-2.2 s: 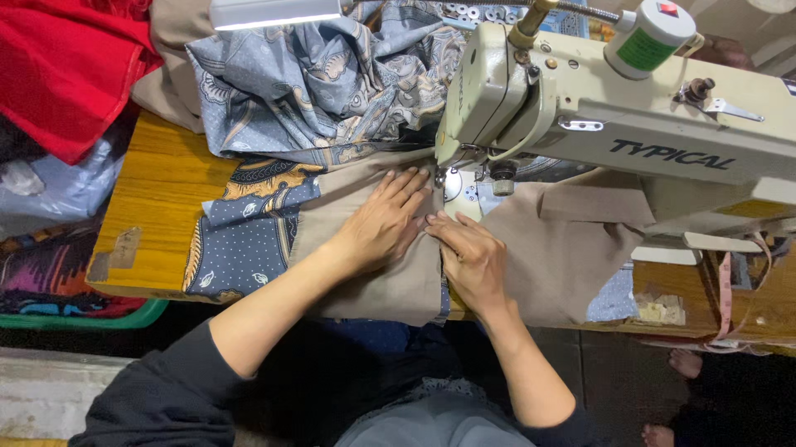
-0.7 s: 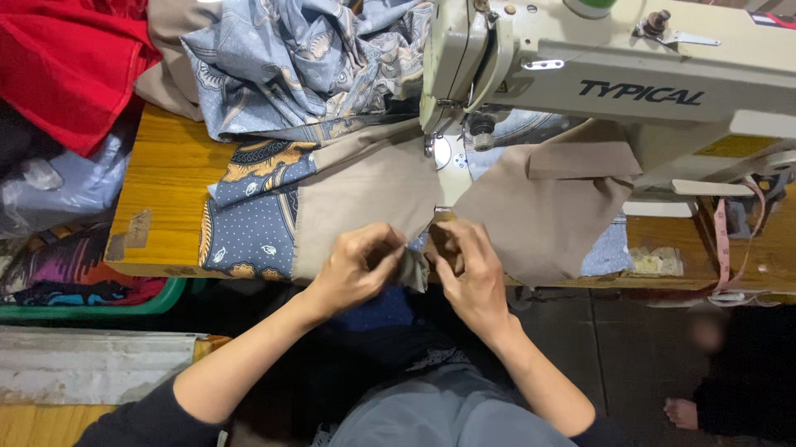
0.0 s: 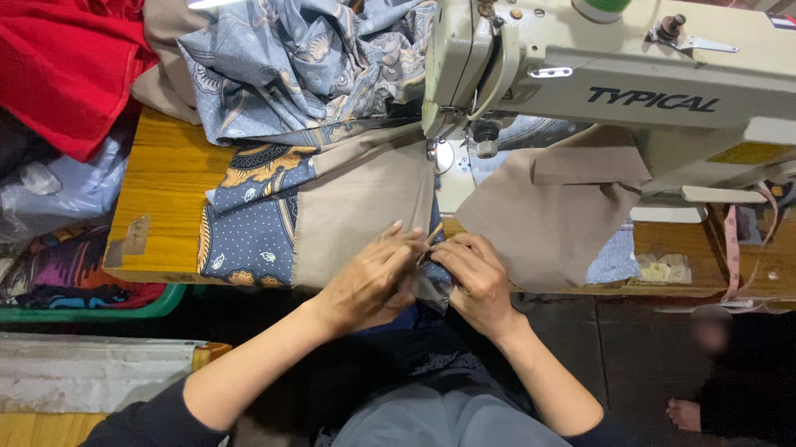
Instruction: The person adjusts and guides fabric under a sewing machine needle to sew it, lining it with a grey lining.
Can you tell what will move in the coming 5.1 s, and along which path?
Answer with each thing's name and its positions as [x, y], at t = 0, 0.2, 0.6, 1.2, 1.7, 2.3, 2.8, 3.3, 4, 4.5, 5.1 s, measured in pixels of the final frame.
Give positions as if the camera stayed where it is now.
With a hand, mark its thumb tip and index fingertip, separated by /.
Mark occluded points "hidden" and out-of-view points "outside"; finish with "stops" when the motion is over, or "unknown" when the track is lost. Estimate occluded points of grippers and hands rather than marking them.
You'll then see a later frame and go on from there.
left hand: [423, 288]/[414, 267] [425, 278]/[432, 259] [421, 262]/[424, 248] [408, 233]/[428, 201] [409, 227]/[429, 195] [408, 219]/[428, 184] [410, 210]/[426, 177] [411, 199]/[428, 170] [414, 208]/[412, 205] [420, 265]/[415, 266] [411, 278]/[421, 266]
right hand: [431, 265]/[434, 258] [437, 258]/[436, 258] [444, 260]/[433, 263] [432, 257]/[418, 249] [437, 253]/[417, 247] [444, 242]/[418, 238] [442, 235]/[418, 231] [433, 226]/[417, 223] [440, 216]/[421, 217] [451, 267]/[438, 262] [454, 290]/[442, 291]

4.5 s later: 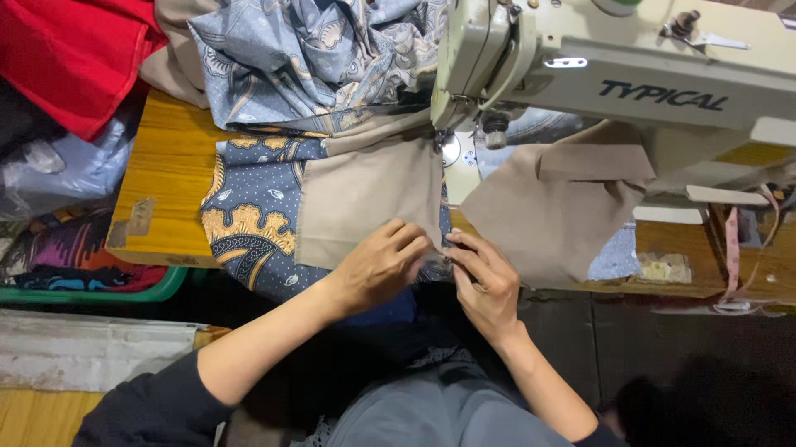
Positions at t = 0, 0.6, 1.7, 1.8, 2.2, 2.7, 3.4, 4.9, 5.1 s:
left hand: [426, 254]/[421, 254] [416, 267]/[427, 254] [449, 289]/[442, 282] [449, 287]/[444, 280] [443, 283]/[445, 280] [422, 259]/[453, 236] [420, 242]/[441, 228] [402, 235]/[431, 214] [405, 233]/[431, 210]
right hand: [456, 257]/[444, 251] [459, 279]/[448, 279] [448, 283]/[452, 265] [450, 285]/[450, 261] [456, 279]/[450, 266] [460, 273]/[452, 277] [441, 273]/[434, 277] [437, 256]/[431, 253] [436, 255]/[431, 250]

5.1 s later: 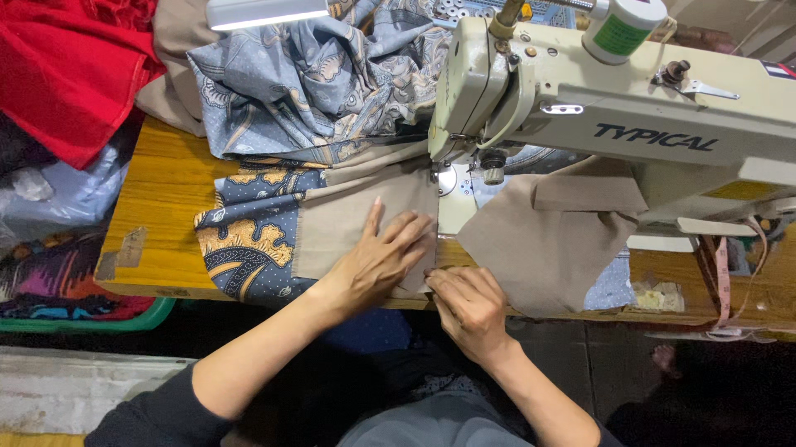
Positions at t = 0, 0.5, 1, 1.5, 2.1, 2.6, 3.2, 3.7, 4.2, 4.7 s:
batik panel with grey lining attached: [323, 221] [324, 219] [324, 215] [324, 211] [320, 209] [319, 205] [319, 204] [320, 198] stops
left hand: [402, 263]/[428, 241] [410, 256]/[426, 241] [406, 242]/[431, 228] [402, 236]/[427, 222] [402, 230]/[429, 216] [400, 231]/[431, 217] [419, 229]/[426, 223] [421, 230]/[430, 220] [421, 227]/[429, 214] [422, 218]/[428, 203]
right hand: [434, 286]/[429, 283] [433, 276]/[428, 274] [432, 262]/[426, 262] [431, 253]/[425, 255] [431, 242]/[426, 246] [433, 233]/[428, 232] [432, 227]/[427, 224] [428, 225]/[428, 218] stops

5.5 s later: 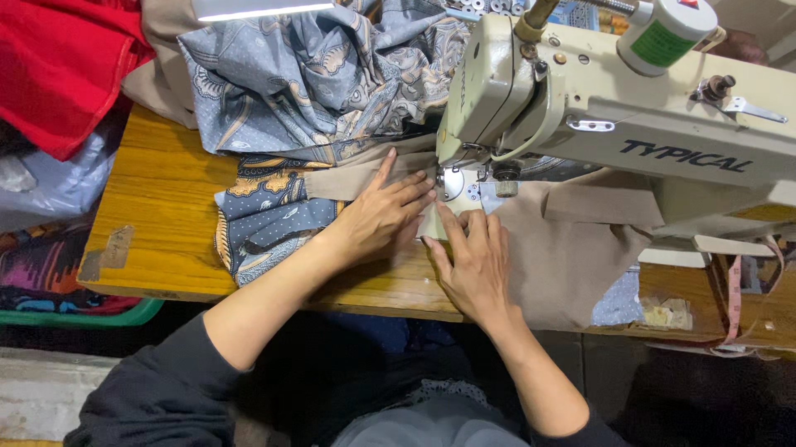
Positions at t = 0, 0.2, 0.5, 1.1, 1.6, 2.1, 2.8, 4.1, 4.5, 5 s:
batik panel with grey lining attached: [321, 196] [320, 196] [321, 193] [320, 192] [313, 196] [312, 182] [320, 180] stops
grey lining piece: [565, 253] [565, 253] [565, 253] [565, 253] [565, 253] [572, 254] [532, 274] [521, 269] [506, 266] [513, 246]
blue batik fabric piece: [618, 302] [618, 302] [618, 302] [618, 302] [618, 302] [618, 302] [496, 200] [422, 250] [386, 246] [353, 247]
left hand: [422, 216]/[433, 198] [421, 215]/[433, 194] [420, 213]/[433, 187] [421, 213]/[433, 178] [419, 183]/[430, 167] [378, 114]/[388, 94] [399, 198]/[403, 188] [437, 305]/[440, 279] [423, 293]/[414, 249] [405, 285]/[405, 243]
right hand: [426, 239]/[439, 210] [426, 240]/[439, 212] [426, 239]/[439, 214] [425, 240]/[440, 217] [434, 241]/[444, 222] [484, 246]/[495, 231] [453, 280]/[449, 273] [545, 250]/[550, 250] [548, 217]/[562, 205] [578, 224]/[589, 183]

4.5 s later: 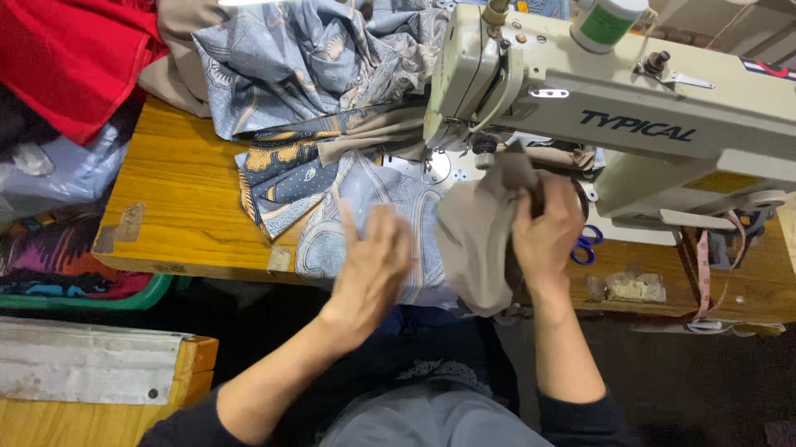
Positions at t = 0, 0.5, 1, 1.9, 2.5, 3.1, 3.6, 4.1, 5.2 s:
grey lining piece: [488, 233] [493, 214] [490, 207] [514, 210] [514, 210] [514, 210] [517, 203] [488, 235] [441, 279]
blue batik fabric piece: [379, 230] [350, 229] [349, 226] [346, 222] [358, 261] [378, 273] [387, 294] [371, 261] [354, 297]
left hand: [413, 262]/[404, 220] [397, 255]/[396, 215] [438, 306]/[455, 276] [436, 263]/[407, 275] [416, 249]/[405, 252] [414, 193]/[422, 181] [418, 191]/[418, 180] [465, 231]/[436, 238] [411, 258]/[393, 260]
right hand: [525, 191]/[536, 177] [551, 196]/[558, 156] [486, 222]/[483, 217] [434, 265]/[441, 241] [429, 276]/[444, 248] [399, 332]/[402, 338] [465, 252]/[462, 231] [420, 300]/[421, 296] [471, 255]/[472, 222]

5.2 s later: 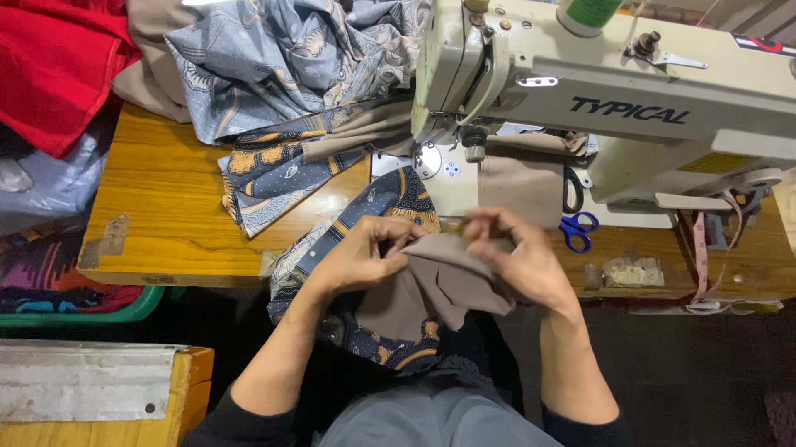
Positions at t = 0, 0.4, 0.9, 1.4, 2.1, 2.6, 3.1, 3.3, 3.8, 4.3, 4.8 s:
grey lining piece: [433, 283] [411, 280] [418, 275] [463, 244] [459, 248] [443, 228] [437, 238] [443, 224] [440, 206] [431, 228] [369, 318]
left hand: [402, 260]/[384, 263] [400, 244]/[375, 247] [414, 220]/[390, 227] [389, 205]/[386, 197] [410, 205]/[402, 210] [342, 137]/[341, 150] [319, 131]/[326, 148] [298, 126]/[303, 141] [285, 120]/[292, 128] [268, 89]/[280, 101] [414, 184]/[411, 187]
right hand: [464, 253]/[464, 219] [452, 270]/[461, 268] [459, 250]/[460, 249] [556, 183]/[554, 179] [546, 184]/[546, 196] [547, 258]/[566, 262] [519, 211]/[527, 206] [565, 207]/[576, 207] [565, 207]/[592, 156] [612, 287]/[619, 242] [437, 317]/[443, 241]

